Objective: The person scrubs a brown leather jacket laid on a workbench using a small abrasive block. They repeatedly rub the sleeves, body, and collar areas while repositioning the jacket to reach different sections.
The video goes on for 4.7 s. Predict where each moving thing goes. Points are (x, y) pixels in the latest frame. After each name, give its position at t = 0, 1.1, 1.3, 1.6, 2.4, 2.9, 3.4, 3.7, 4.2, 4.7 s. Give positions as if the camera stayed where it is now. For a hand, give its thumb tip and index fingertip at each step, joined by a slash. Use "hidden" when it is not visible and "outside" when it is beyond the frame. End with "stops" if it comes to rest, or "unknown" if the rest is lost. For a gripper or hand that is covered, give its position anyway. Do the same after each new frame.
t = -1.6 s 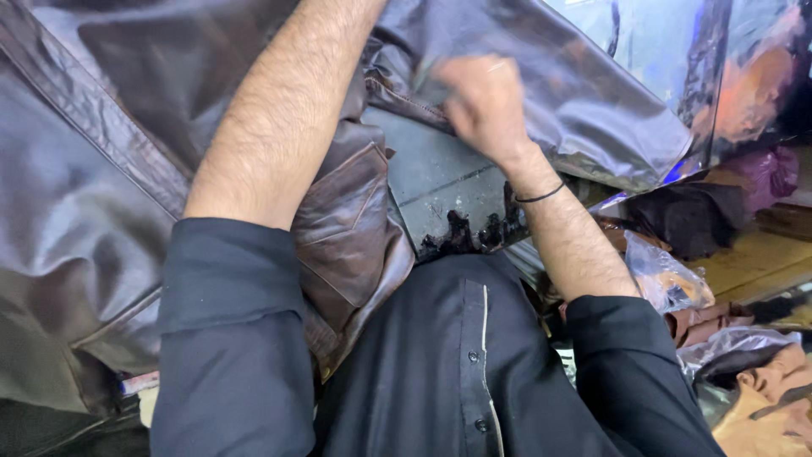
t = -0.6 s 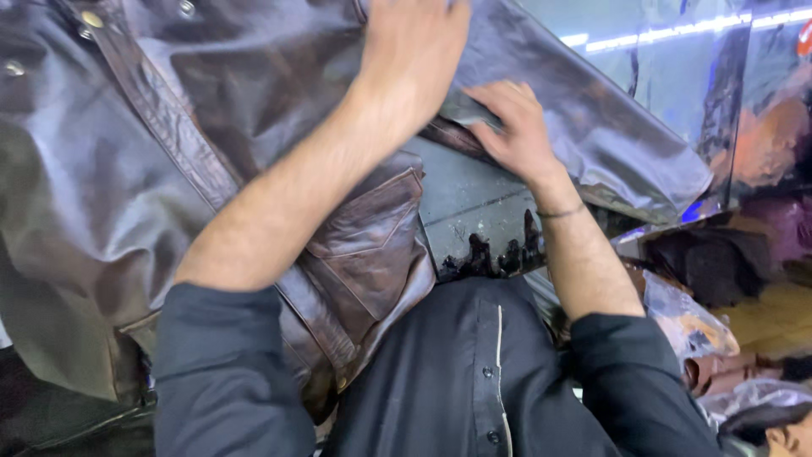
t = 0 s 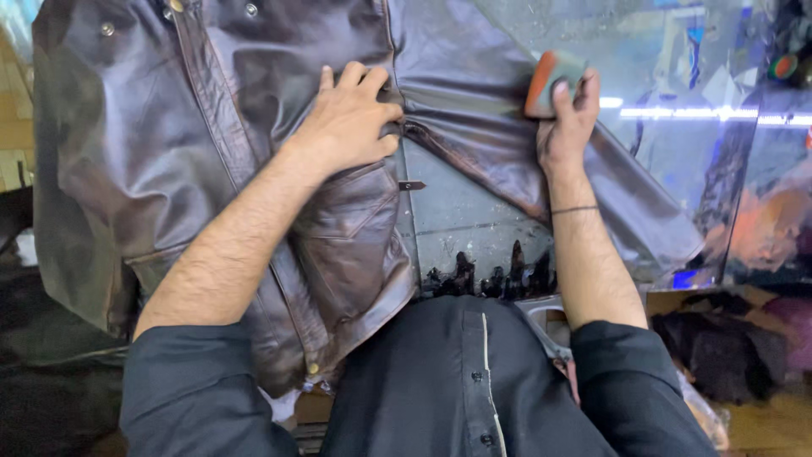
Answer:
brown leather jacket: (279, 108) (281, 107) (283, 106) (277, 109) (280, 111) (278, 111) (251, 101) (243, 104) (252, 96) (259, 91)
grey-green and orange abrasive block: (554, 85) (407, 18) (442, 7) (493, 56) (479, 48) (471, 44) (447, 88) (423, 97) (489, 141) (492, 80)
left hand: (395, 142)/(399, 115) (406, 136)/(405, 112) (404, 137)/(404, 116) (402, 136)/(402, 114) (404, 136)/(403, 113) (390, 130)/(402, 105) (366, 131)/(380, 111) stops
right hand: (557, 81)/(570, 62) (432, 17)/(428, 1) (440, 24)/(430, 14) (495, 80)/(483, 59) (437, 9)/(453, 4) (475, 41)/(495, 23) (454, 106)/(459, 80) (439, 102)/(438, 79) (511, 135)/(476, 129) (477, 95)/(489, 77)

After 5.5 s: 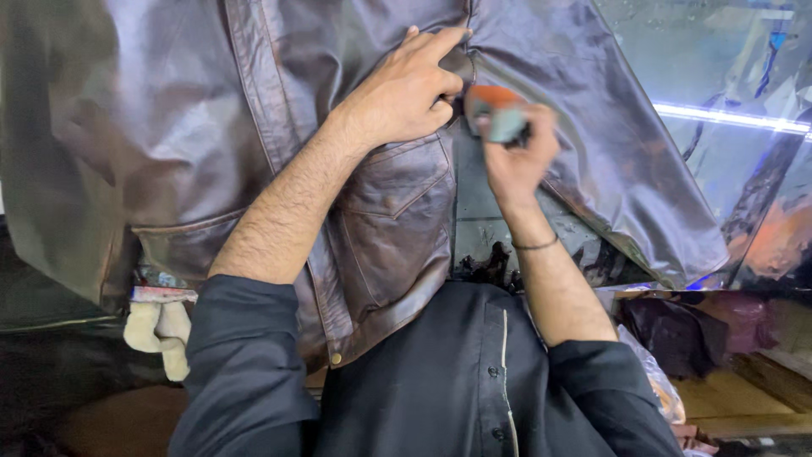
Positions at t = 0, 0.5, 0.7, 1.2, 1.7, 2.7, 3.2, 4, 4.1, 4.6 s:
brown leather jacket: (317, 83) (315, 61) (307, 65) (320, 59) (345, 51) (359, 49) (385, 53) (517, 110) (518, 109) (589, 131)
grey-green and orange abrasive block: (496, 114) (541, 8) (498, 22) (650, 120) (607, 67) (605, 79) (760, 266) (701, 226) (739, 210) outside
left hand: (443, 106)/(446, 100) (435, 101)/(447, 87) (433, 99)/(444, 89) (462, 88)/(477, 58) (493, 100)/outside (498, 98)/outside (509, 100)/(555, 9) (625, 218)/(685, 170) (625, 218)/(685, 169) (703, 234)/(734, 204)
right hand: (508, 115)/(527, 125) (519, 14)/(538, 31) (506, 23)/(525, 28) (636, 120)/(666, 126) (586, 91)/(606, 70) (596, 99)/(618, 73) (743, 270)/(770, 260) (715, 230)/(723, 214) (722, 229)/(732, 210) (809, 281)/outside

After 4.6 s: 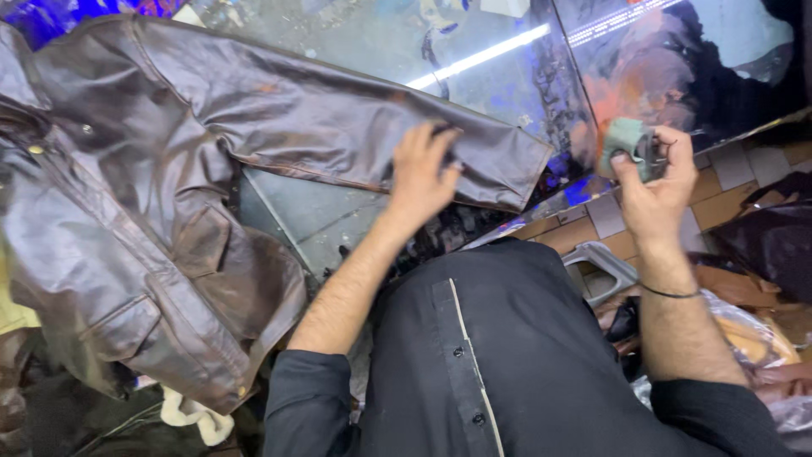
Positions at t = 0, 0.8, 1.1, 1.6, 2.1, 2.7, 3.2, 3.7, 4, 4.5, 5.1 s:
brown leather jacket: (133, 184) (213, 196) (225, 227) (277, 254) (276, 261) (274, 234) (257, 257) (245, 224) (255, 227) (265, 241) (292, 238)
grey-green and orange abrasive block: (628, 149) (582, 184) (578, 178) (556, 162) (567, 133) (581, 125) (544, 146) (498, 166) (509, 163) (531, 158) (585, 133)
left hand: (462, 173)/(460, 132) (530, 189)/(547, 140) (521, 195)/(525, 170) (493, 157)/(490, 150) (375, 141)/(341, 133) (356, 122)/(323, 116) (476, 195)/(446, 185) (429, 202)/(444, 204) (459, 216)/(455, 210) (483, 217)/(491, 199) (499, 183)/(500, 166)
right hand: (613, 158)/(632, 138) (592, 185)/(580, 158) (591, 176)/(575, 152) (563, 147)/(542, 149) (574, 120)/(560, 117) (587, 113)/(571, 113) (546, 134)/(529, 133) (466, 152)/(449, 155) (456, 159)/(441, 161) (526, 139)/(505, 132) (609, 124)/(579, 126)

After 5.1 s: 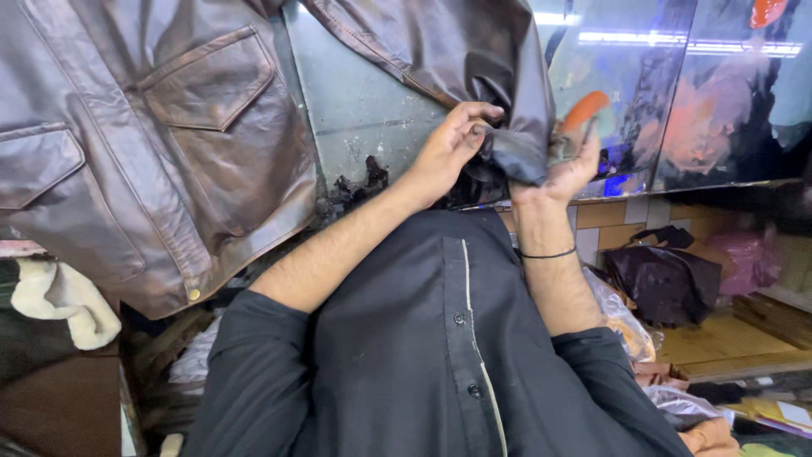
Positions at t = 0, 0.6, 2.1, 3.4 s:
brown leather jacket: (178, 89) (208, 4) (185, 4) (223, 5)
grey-green and orange abrasive block: (580, 121) (577, 116) (590, 185) (611, 157)
left hand: (485, 136)/(492, 116) (472, 144)/(482, 125) (535, 157)/(546, 143) (547, 97)/(569, 124)
right hand: (605, 122)/(579, 110) (599, 126)/(568, 115) (609, 198)/(579, 168) (593, 167)/(617, 149)

